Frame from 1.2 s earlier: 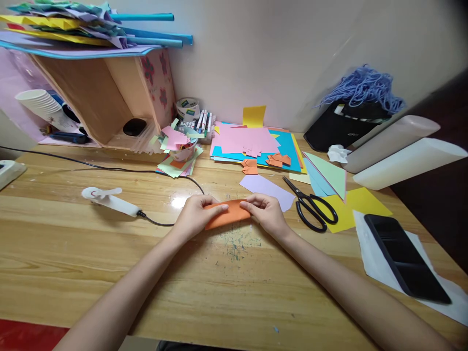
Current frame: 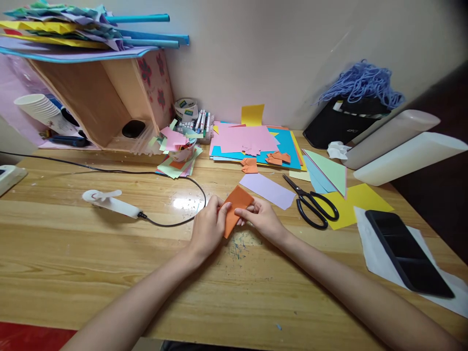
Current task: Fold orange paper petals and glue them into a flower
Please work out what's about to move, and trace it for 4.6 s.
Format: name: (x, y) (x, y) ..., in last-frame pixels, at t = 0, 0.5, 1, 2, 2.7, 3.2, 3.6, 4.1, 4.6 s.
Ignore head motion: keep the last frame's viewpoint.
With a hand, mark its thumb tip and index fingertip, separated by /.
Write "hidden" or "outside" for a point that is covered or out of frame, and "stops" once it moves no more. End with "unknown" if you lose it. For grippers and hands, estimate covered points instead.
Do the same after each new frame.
orange square paper sheet: (235, 209) (236, 210) (235, 211) (234, 208) (231, 205) (228, 199) (237, 197) (244, 197) (228, 196)
left hand: (227, 205)/(225, 212) (229, 203)/(226, 213) (230, 205)/(224, 216) (238, 212)/(236, 216) (235, 207)/(235, 214) (230, 204)/(229, 209) (242, 213)/(236, 216) (235, 211)/(234, 210) (218, 207)/(226, 200)
right hand: (235, 210)/(235, 206) (247, 197)/(243, 212) (247, 195)/(242, 211) (235, 208)/(233, 206) (233, 213)/(228, 206) (234, 218)/(226, 206) (240, 201)/(241, 208) (237, 209)/(238, 217) (258, 186)/(254, 188)

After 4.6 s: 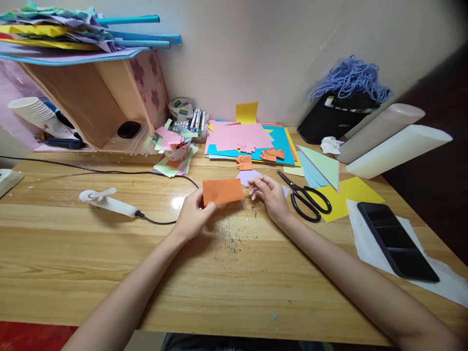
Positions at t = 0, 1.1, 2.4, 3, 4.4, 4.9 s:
orange square paper sheet: (222, 192) (217, 198) (230, 203) (228, 208) (229, 204) (228, 204)
left hand: (213, 204)/(220, 197) (214, 195)/(215, 189) (227, 203)/(229, 208) (226, 203)/(228, 205) (221, 200)/(218, 212) (220, 200)/(218, 212)
right hand: (252, 181)/(249, 184) (242, 203)/(240, 187) (240, 193)/(247, 192) (237, 198)/(240, 192) (234, 200)/(235, 212) (240, 193)/(238, 210)

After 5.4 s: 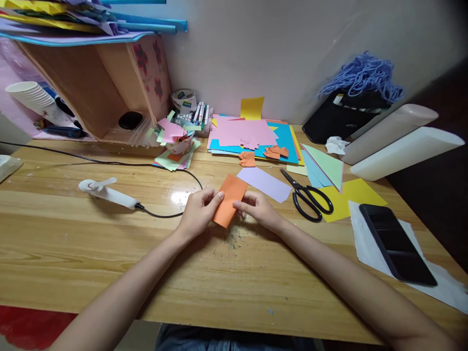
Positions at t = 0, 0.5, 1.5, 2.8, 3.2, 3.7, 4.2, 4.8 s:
orange square paper sheet: (229, 200) (232, 210) (229, 211) (224, 194) (229, 200) (237, 202) (235, 198) (234, 199)
left hand: (224, 195)/(216, 209) (234, 206)/(231, 211) (225, 202)/(222, 212) (215, 184)/(221, 177) (220, 196)/(216, 182) (238, 224)/(238, 217) (231, 208)/(228, 213) (230, 205)/(219, 207)
right hand: (234, 201)/(234, 207) (236, 200)/(238, 210) (239, 198)/(241, 204) (245, 198)/(253, 202) (247, 197)/(246, 187) (252, 221)/(247, 212) (253, 208)/(255, 215) (252, 207)/(258, 213)

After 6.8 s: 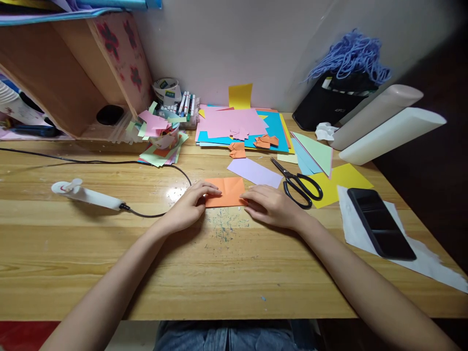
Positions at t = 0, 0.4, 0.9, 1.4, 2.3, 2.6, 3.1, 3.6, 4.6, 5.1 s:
orange square paper sheet: (224, 192) (230, 193) (236, 207) (234, 208) stops
left hand: (203, 205)/(224, 197) (221, 204)/(229, 197) (222, 204)/(230, 194) (222, 207)/(233, 198) (223, 208)/(233, 197) (238, 225)/(235, 201) (244, 236)/(234, 199) (226, 207)/(226, 207) (221, 204)/(229, 201) (222, 208)/(229, 199)
right hand: (251, 206)/(243, 204) (253, 197)/(248, 197) (246, 192)/(248, 198) (246, 199)/(238, 194) (242, 208)/(232, 204) (240, 211)/(232, 207) (249, 216)/(256, 218) (241, 204)/(230, 196) stops

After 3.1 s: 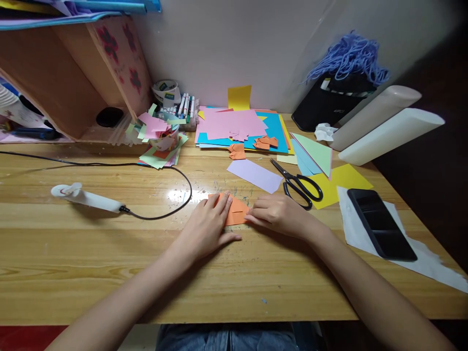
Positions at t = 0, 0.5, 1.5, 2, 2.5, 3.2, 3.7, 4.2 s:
left hand: (244, 238)/(234, 201) (226, 209)/(226, 208) (221, 206)/(229, 202) (222, 210)/(229, 201) (221, 221)/(229, 207) (226, 211)/(220, 207) (222, 208)/(225, 208) (225, 214)/(224, 217)
right hand: (250, 217)/(256, 220) (241, 205)/(230, 197) (240, 206)/(230, 198) (238, 206)/(230, 196) (233, 208)/(231, 196) (234, 210)/(232, 195) (244, 205)/(241, 204) (243, 212)/(239, 215)

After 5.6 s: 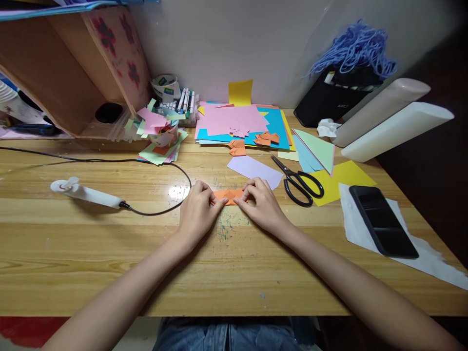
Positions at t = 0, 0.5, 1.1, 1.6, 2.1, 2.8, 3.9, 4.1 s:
orange square paper sheet: (228, 197) (229, 198) (230, 198) (231, 198) (232, 201) (230, 205) (232, 219) (233, 219)
left hand: (225, 199)/(215, 206) (224, 200)/(234, 188) (225, 202)/(232, 190) (222, 201)/(234, 189) (231, 208)/(236, 197) (223, 197)/(226, 203) (233, 209)/(231, 217) (235, 214)/(231, 217)
right hand: (237, 199)/(245, 203) (240, 202)/(228, 197) (232, 201)/(231, 196) (244, 203)/(238, 199) (242, 207)/(237, 208) (240, 200)/(235, 197) (236, 207)/(238, 216) (236, 207)/(240, 218)

